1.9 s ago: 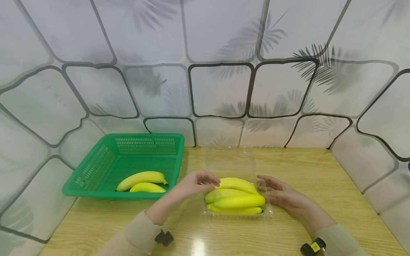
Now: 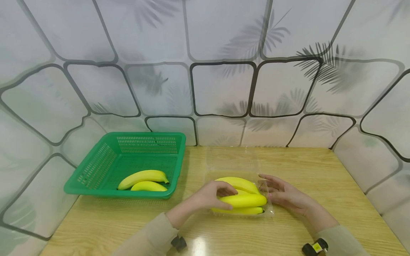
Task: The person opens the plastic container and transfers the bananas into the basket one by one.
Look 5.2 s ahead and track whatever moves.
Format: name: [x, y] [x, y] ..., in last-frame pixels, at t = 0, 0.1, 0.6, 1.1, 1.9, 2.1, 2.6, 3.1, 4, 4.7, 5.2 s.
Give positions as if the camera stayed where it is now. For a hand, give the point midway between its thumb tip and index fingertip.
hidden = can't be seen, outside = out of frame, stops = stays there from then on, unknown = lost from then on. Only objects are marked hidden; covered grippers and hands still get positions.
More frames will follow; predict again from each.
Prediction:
yellow banana: [241, 201] [241, 201] [241, 200] [241, 198] [241, 196] [239, 193] [233, 187] [224, 179] [210, 168] [195, 159] [183, 154]
left hand: [235, 201] [235, 201] [234, 200] [234, 199] [233, 196] [231, 194] [225, 188] [216, 182] [200, 171] [186, 164] [174, 160]

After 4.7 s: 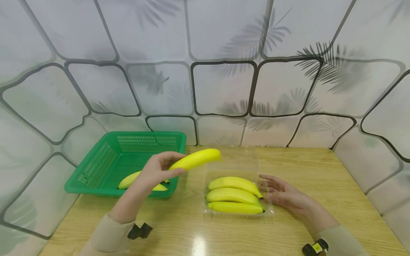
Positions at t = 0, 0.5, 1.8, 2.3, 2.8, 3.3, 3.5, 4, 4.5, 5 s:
yellow banana: [195, 158] [184, 153] [155, 145] [148, 149] [143, 152] [144, 154] [145, 157] [145, 164] [165, 167] [165, 167]
left hand: [186, 164] [174, 160] [144, 153] [138, 156] [135, 158] [136, 160] [137, 160] [140, 163] stops

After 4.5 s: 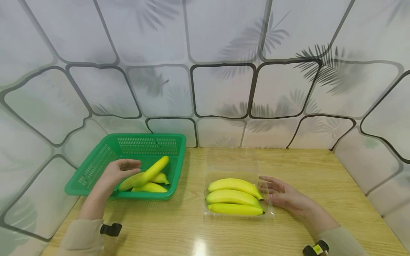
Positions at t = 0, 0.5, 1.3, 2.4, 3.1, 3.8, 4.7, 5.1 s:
left hand: [141, 166] [141, 163] [151, 160] [172, 163] [186, 170] [198, 178] [213, 194] [216, 201]

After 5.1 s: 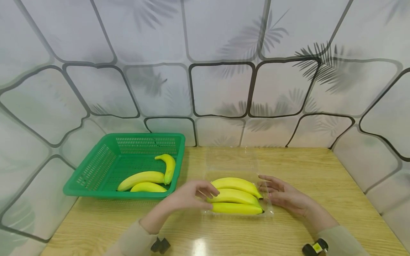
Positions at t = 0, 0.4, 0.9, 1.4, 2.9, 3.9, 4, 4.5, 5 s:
yellow banana: [234, 208] [234, 208] [234, 208] [235, 208] [233, 208] [225, 205] [224, 204] [217, 193] [209, 186]
left hand: [215, 200] [216, 207] [214, 208] [213, 204] [215, 195] [211, 182] [209, 180] [201, 170] [193, 165]

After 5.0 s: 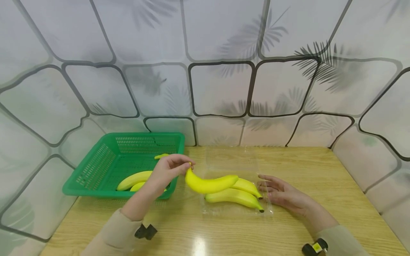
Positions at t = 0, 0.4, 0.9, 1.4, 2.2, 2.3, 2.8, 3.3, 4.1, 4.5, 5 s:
yellow banana: [209, 186] [202, 182] [190, 175] [176, 168] [158, 165] [155, 165] [144, 166] [141, 167] [139, 162] stops
left hand: [193, 164] [186, 160] [175, 155] [159, 151] [137, 150] [134, 150] [126, 151] [124, 155] [126, 157] [128, 154] [141, 155]

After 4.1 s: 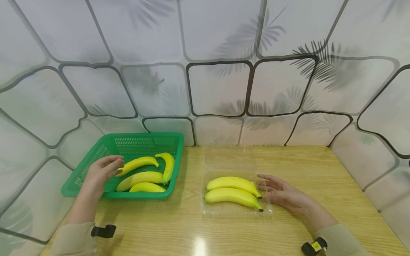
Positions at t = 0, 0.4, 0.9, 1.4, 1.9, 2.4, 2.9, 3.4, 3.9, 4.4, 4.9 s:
left hand: [125, 158] [127, 155] [139, 155] [151, 156] [163, 157] [176, 162] [188, 168] [198, 174] [207, 179] [214, 182] [219, 186]

